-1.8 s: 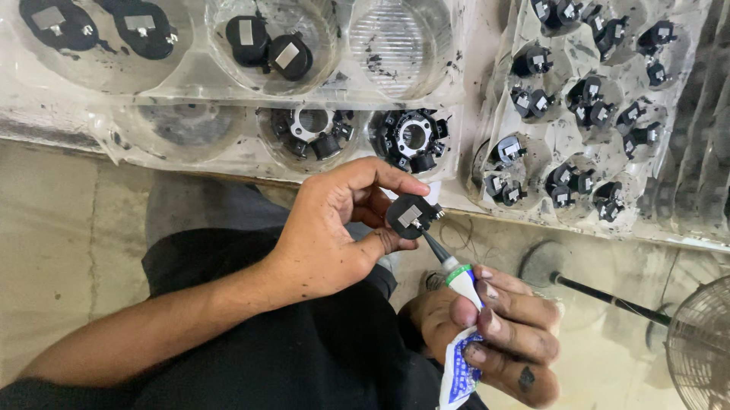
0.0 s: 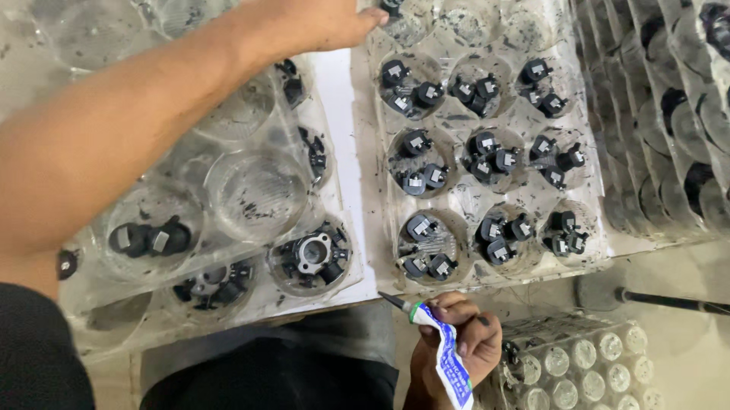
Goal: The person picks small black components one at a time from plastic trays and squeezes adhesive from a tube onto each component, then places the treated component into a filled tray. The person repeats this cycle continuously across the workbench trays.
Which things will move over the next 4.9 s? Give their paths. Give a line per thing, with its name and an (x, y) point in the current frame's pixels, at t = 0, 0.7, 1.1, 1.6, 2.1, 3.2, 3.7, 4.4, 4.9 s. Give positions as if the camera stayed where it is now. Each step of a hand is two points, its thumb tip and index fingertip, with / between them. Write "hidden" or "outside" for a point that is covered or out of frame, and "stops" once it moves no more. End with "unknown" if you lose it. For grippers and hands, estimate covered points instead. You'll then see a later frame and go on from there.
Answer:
white and blue adhesive tube: (445, 347) (409, 374) (396, 355) outside outside outside (369, 376) outside outside
small black coil component: (130, 239) (131, 244) (146, 291) (222, 323) (235, 342) (240, 337) (246, 346) (242, 369) (243, 368)
left hand: (368, 35)/(352, 17) (112, 271)/(119, 230) (164, 321)/(117, 264) (226, 349)/(212, 296) (241, 372)/(239, 316) (258, 366)/(260, 305) (245, 360)/(269, 314) (243, 373)/(287, 341) (245, 371)/(290, 340)
right hand: (421, 321)/(459, 343) (411, 344)/(419, 355) (384, 331)/(403, 331) outside outside outside (362, 361)/(395, 326) outside outside

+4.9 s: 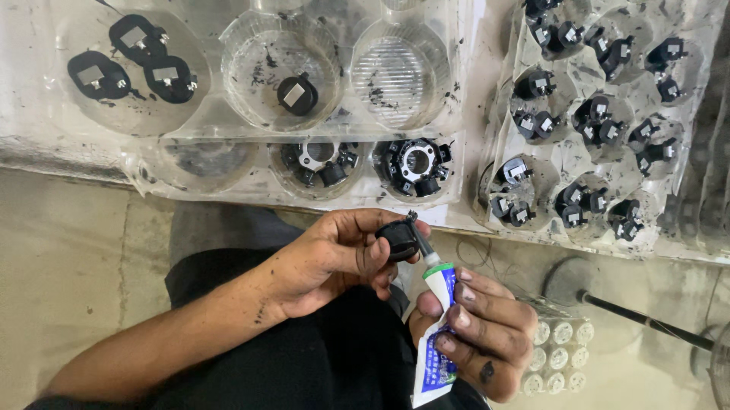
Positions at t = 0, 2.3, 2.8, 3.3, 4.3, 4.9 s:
white and blue adhesive tube: (438, 327) (547, 308) (505, 315) (473, 323) (438, 335) (434, 329)
small black coil component: (398, 239) outside outside stops
small black coil component: (297, 95) (297, 95) (297, 95) (297, 91) (381, 229) (383, 226)
left hand: (388, 245)/(420, 231) outside (417, 46)/(427, 1) (294, 119)/(311, 84) (363, 243)/(397, 216) (365, 231)/(406, 215)
right hand: (422, 292)/(451, 338) (552, 293)/(552, 312) (509, 278)/(522, 316) (462, 269)/(503, 319) (411, 288)/(466, 331) (415, 280)/(459, 328)

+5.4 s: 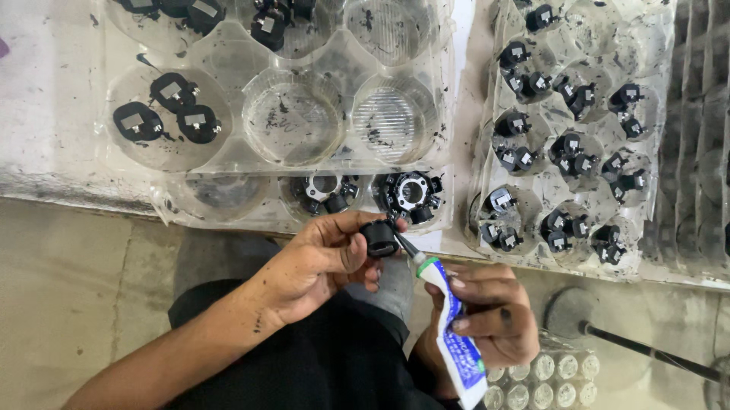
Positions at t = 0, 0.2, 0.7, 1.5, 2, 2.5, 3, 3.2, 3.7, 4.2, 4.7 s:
white and blue adhesive tube: (454, 323) (480, 327) (467, 348) (436, 369) (440, 370) (447, 366) (533, 358) (530, 353) (533, 341) (550, 338) (491, 334)
small black coil component: (379, 238) (375, 229) (379, 242) (393, 267) (392, 266) (394, 265) (499, 98) (517, 28) (518, 18) (519, 10) (520, 3)
left hand: (370, 244)/(393, 222) (375, 251)/(386, 207) (355, 254)/(385, 216) (378, 284)/(402, 248) (388, 285)/(400, 248) (398, 291)/(405, 250) (482, 120)/(501, 80) (510, 51)/(519, 15) unknown
right hand: (429, 279)/(461, 316) (460, 291)/(489, 322) (466, 315)/(491, 338) (417, 338)/(445, 373) (434, 339)/(457, 374) (448, 333)/(480, 375) (543, 327)/(555, 362) (539, 316)/(548, 352) (531, 313)/(537, 344) (557, 317)/(556, 332) (483, 310)/(509, 332)

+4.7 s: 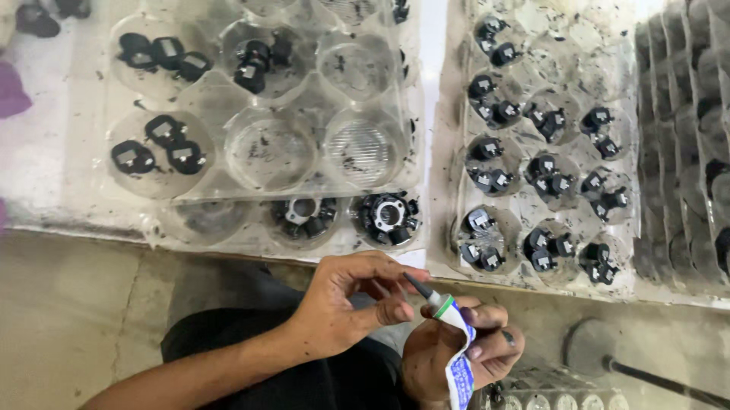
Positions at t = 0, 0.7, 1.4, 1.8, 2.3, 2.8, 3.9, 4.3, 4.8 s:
white and blue adhesive tube: (459, 347) (396, 387) (437, 335) (412, 323) (388, 350) (379, 358) (438, 354) (433, 364) (389, 377)
small black coil component: (185, 156) (185, 156) (188, 168) (207, 176) (320, 273) (316, 280) (314, 252) (317, 261) (326, 275)
left hand: (415, 314)/(420, 282) (252, 273)/(248, 256) (161, 189)/(180, 156) (202, 200)/(198, 152) (290, 279)/(329, 266) (288, 285)/(332, 269) (310, 276)/(311, 231) (303, 278)/(313, 238) (310, 290)/(323, 250)
right hand: (448, 322)/(478, 345) (382, 348)/(416, 378) (423, 309)/(439, 295) (415, 287)/(428, 297) (361, 303)/(417, 347) (358, 323)/(401, 358) (426, 327)/(451, 329) (428, 346)/(454, 363) (382, 356)/(409, 382)

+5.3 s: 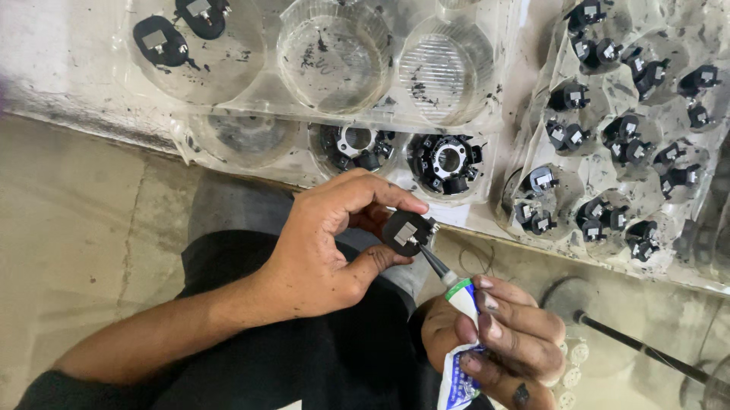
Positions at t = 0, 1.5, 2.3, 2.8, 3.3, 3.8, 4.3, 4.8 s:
white and blue adhesive tube: (462, 339) (513, 341) (507, 259) (491, 239) (485, 235) (535, 294) (442, 305) (430, 254)
small black coil component: (406, 232) (296, 116) hidden hidden outside stops
left hand: (395, 253)/(420, 209) (298, 148)/(282, 85) unknown
right hand: (466, 318)/(475, 346) (528, 320)/(542, 348) (519, 224)/(511, 257) (486, 217)/(496, 243) (490, 235)/(486, 239) (533, 260)/(551, 288) (424, 270)/(463, 279) (399, 256)/(409, 230)

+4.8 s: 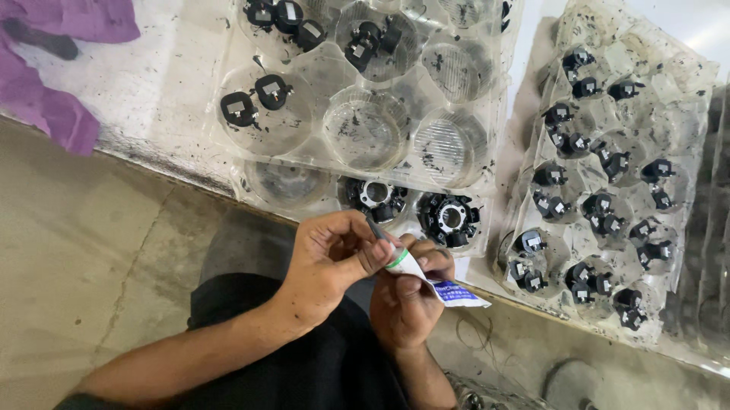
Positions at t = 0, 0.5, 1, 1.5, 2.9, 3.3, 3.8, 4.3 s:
white and blue adhesive tube: (438, 287) (449, 292) (442, 287) (446, 307) (433, 329) (432, 330) (446, 328) (443, 322)
small black coil component: (238, 109) (238, 109) (237, 109) (340, 178) (368, 216) (367, 215) (380, 237) (382, 242)
left hand: (385, 247)/(377, 253) (357, 213)/(351, 194) (241, 131)/(241, 86) (337, 203)/(347, 145) (349, 235)/(379, 191) (348, 234)/(379, 190) (373, 251)/(390, 214) (369, 246)/(390, 226)
right hand: (412, 285)/(420, 267) (420, 273)/(442, 266) (396, 260)/(425, 230) (399, 264)/(417, 247) (380, 279)/(403, 269) (387, 278)/(401, 267) (398, 280)/(428, 271) (388, 273)/(421, 264)

